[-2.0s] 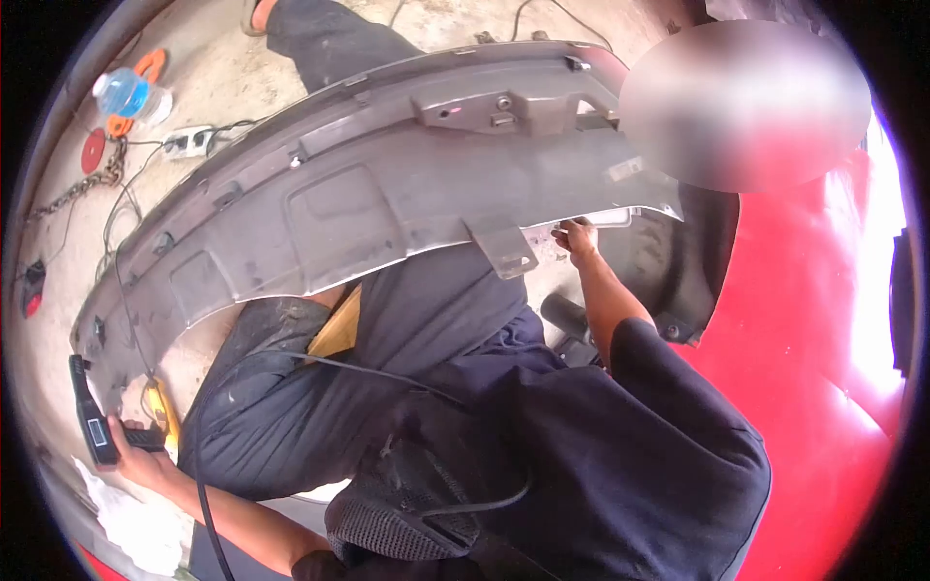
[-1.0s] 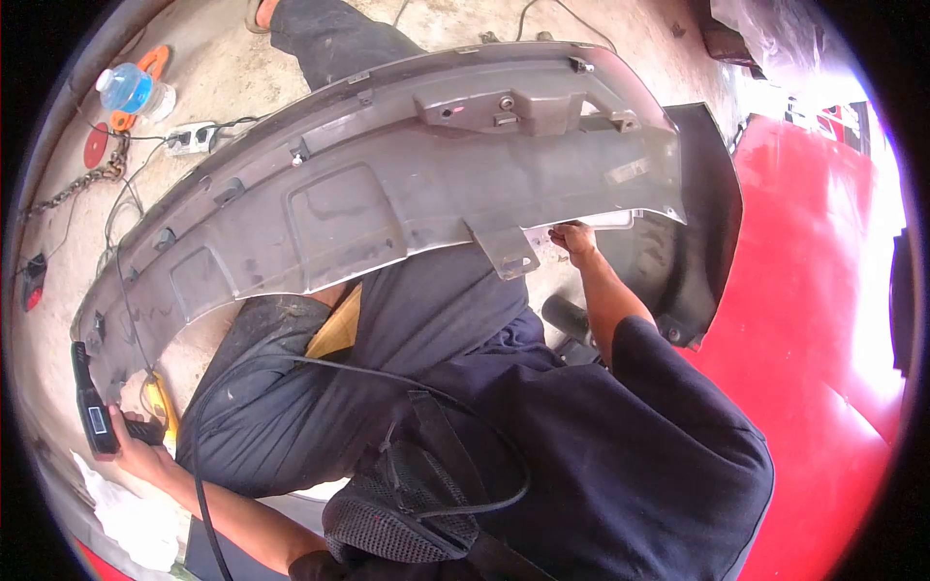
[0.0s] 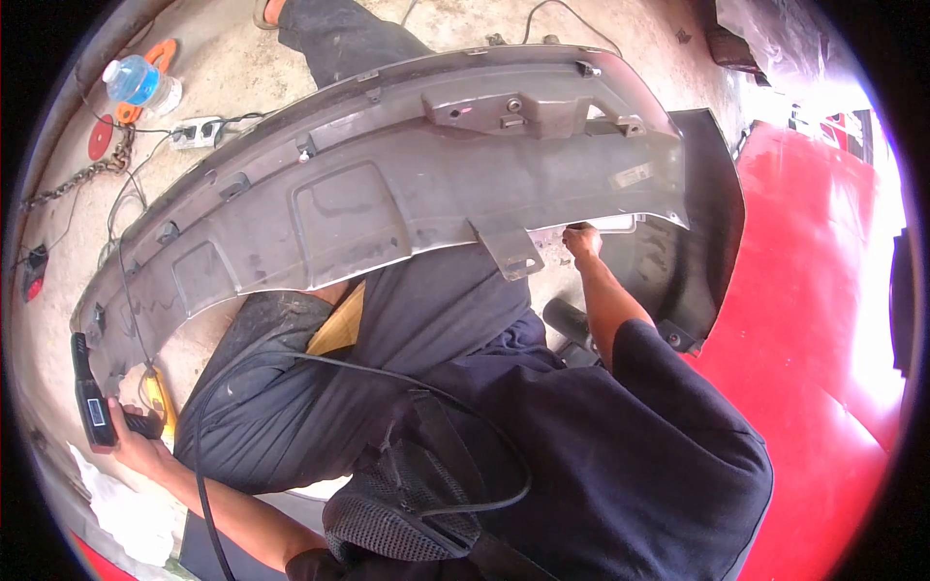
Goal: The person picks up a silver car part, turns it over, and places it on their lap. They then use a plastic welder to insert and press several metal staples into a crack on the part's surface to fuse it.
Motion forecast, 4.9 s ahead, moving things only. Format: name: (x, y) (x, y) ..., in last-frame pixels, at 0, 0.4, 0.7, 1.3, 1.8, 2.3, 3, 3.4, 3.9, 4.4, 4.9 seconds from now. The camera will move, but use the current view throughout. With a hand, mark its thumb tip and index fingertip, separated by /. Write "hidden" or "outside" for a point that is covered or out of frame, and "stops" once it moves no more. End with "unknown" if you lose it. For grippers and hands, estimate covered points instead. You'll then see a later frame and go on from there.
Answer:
black plastic welder gun: (92, 401) (91, 405) (112, 410) (189, 404) (186, 401) (184, 407) (183, 400) (180, 398) (178, 392) (177, 404) (124, 358)
small metal staple: hidden hidden hidden hidden hidden (222, 289) (223, 285) (217, 290) (205, 294) (203, 311) (177, 259)
left hand: (110, 401)/(109, 399) (111, 403)/(112, 401) (142, 415)/(122, 392) (204, 432)/(156, 381) (204, 431)/(160, 382) (203, 437)/(157, 387) (199, 435)/(159, 378) (198, 437)/(160, 375) (197, 435)/(166, 372) (199, 444)/(160, 380) (142, 408)/(113, 363)
right hand: (564, 232)/(567, 229) (554, 235)/(554, 232) (508, 363)/(493, 346) (211, 266)/(206, 260) (213, 276)/(206, 272) (219, 295)/(210, 282) (220, 281)/(209, 268) (225, 297)/(202, 285) (213, 306)/(190, 286) (211, 332)/(187, 300) (215, 344)/(198, 257)

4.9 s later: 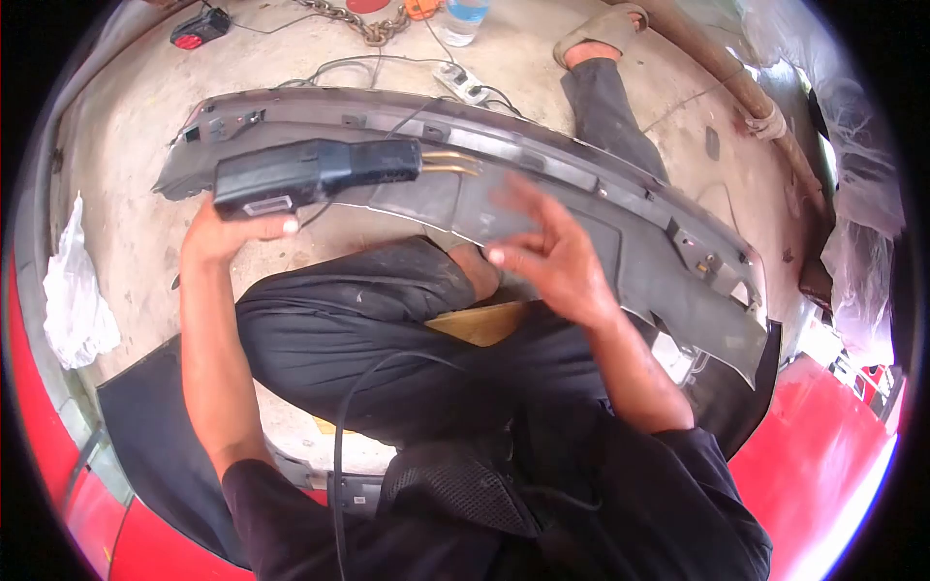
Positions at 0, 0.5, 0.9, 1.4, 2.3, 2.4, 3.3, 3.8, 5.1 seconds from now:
silver-gray car bumper panel: (491, 186) (498, 192) (557, 222) (572, 223) (565, 217) (563, 214) (546, 218) (544, 219) (524, 204)
black plastic welder gun: (317, 173) (328, 180) (394, 217) (479, 215) (454, 199) (453, 202) (435, 217) (431, 206) (454, 222)
small metal staple: (481, 164) (444, 176) (527, 221) (572, 221) (566, 201) (563, 203) (540, 228) (554, 215) (542, 236)
left hand: (288, 231)/(287, 163) (308, 223)/(310, 173) (368, 263)/(378, 196) (459, 251)/(471, 194) (437, 237)/(430, 189) (438, 245)/(434, 192) (418, 256)/(426, 201) (421, 252)/(427, 211) (436, 258)/(457, 207)
right hand: (491, 255)/(511, 183) (492, 225)/(458, 234) (594, 268)/(575, 268) (564, 262)/(539, 259) (551, 282)/(538, 258) (549, 281)/(534, 257) (575, 223)/(556, 212) (570, 215)/(553, 209) (544, 211)/(553, 169)

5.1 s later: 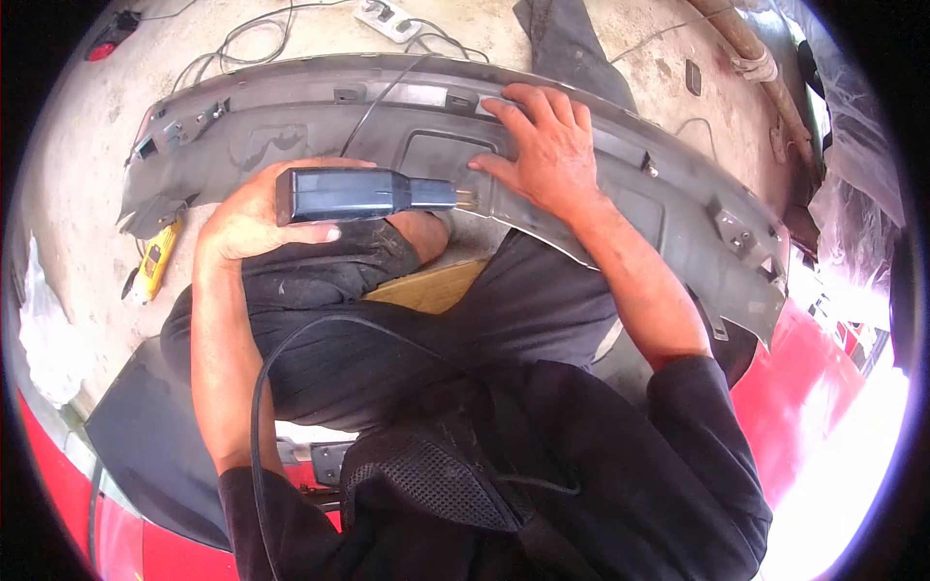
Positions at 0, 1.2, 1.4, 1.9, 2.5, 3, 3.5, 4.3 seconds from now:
silver-gray car bumper panel: (465, 148) (496, 155) stops
black plastic welder gun: (360, 193) (383, 194) (383, 194) (384, 193) (387, 194) (374, 175) (386, 194) (387, 196)
small metal staple: (477, 196) (502, 204) (500, 204) (501, 203) (502, 202) (500, 175) (502, 199) (501, 204)
left hand: (341, 244)/(365, 172) (359, 242)/(379, 176) (360, 239)/(377, 172) (359, 241)/(381, 174) (364, 240)/(383, 170) (359, 221)/(369, 152) (365, 237)/(384, 169) (362, 240)/(384, 172)
right hand: (484, 158)/(492, 106) (502, 142)/(494, 112) (503, 141)/(494, 113) (501, 141)/(494, 113) (500, 142)/(493, 112) (520, 138)/(493, 112) stops

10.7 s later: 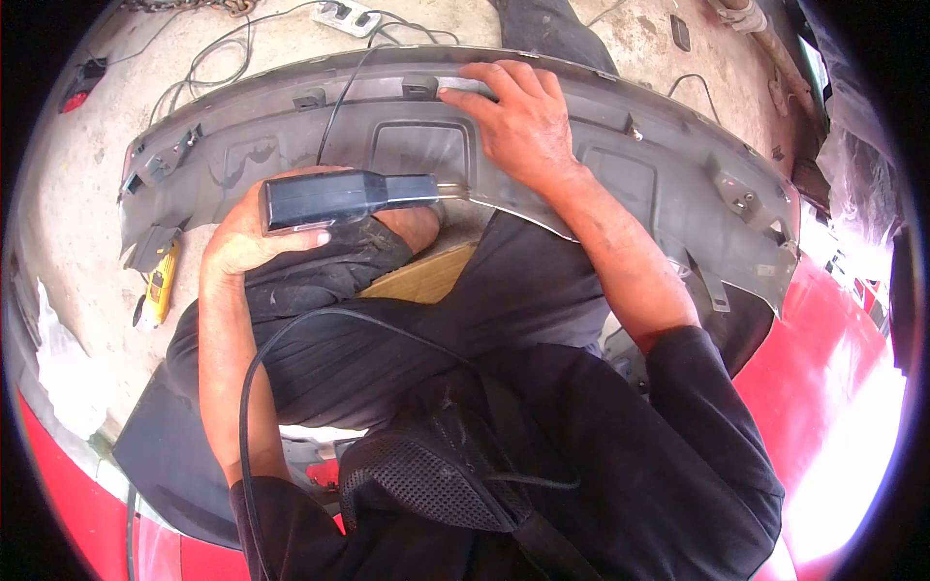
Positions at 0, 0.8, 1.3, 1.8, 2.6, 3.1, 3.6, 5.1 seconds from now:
silver-gray car bumper panel: (465, 139) (465, 139) (465, 138) (462, 136) (462, 135) (463, 134) (462, 135) (433, 134)

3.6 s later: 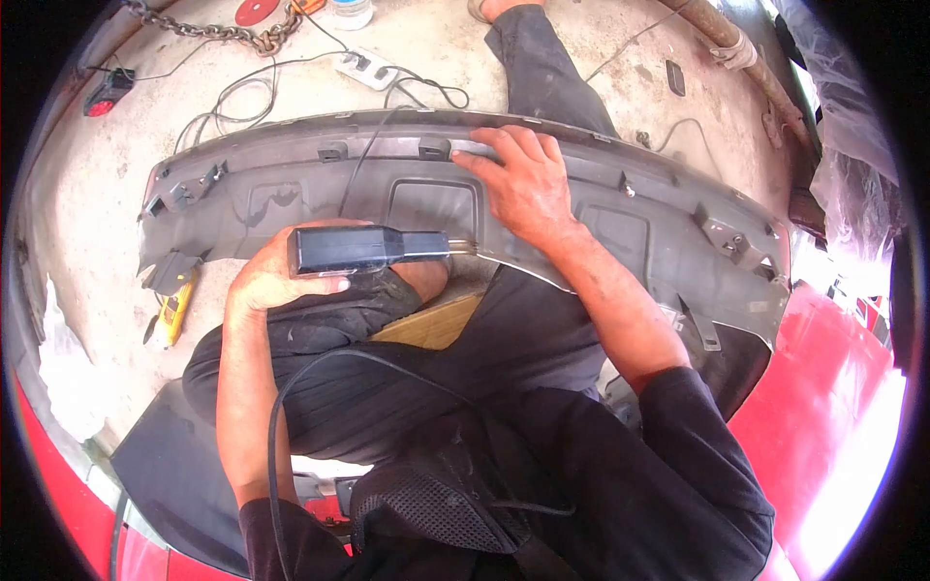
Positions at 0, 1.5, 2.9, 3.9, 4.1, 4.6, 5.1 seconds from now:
silver-gray car bumper panel: (471, 195) (446, 193) (482, 199) (517, 218) (494, 204) (479, 200) (491, 202)
black plastic welder gun: (366, 248) (365, 247) (294, 217) (322, 237) (315, 234) (286, 233) (436, 114)
left hand: (346, 297)/(358, 231) (341, 292)/(359, 230) (288, 268)/(274, 220) (324, 287)/(317, 241) (316, 281)/(309, 233) (296, 277)/(273, 232) (435, 176)/(428, 76)
right hand: (492, 178)/(463, 157) (495, 177)/(460, 156) (492, 177)/(464, 158) (500, 171)/(491, 150) (491, 170)/(483, 150) (489, 164)/(483, 148) (502, 156)/(496, 147)

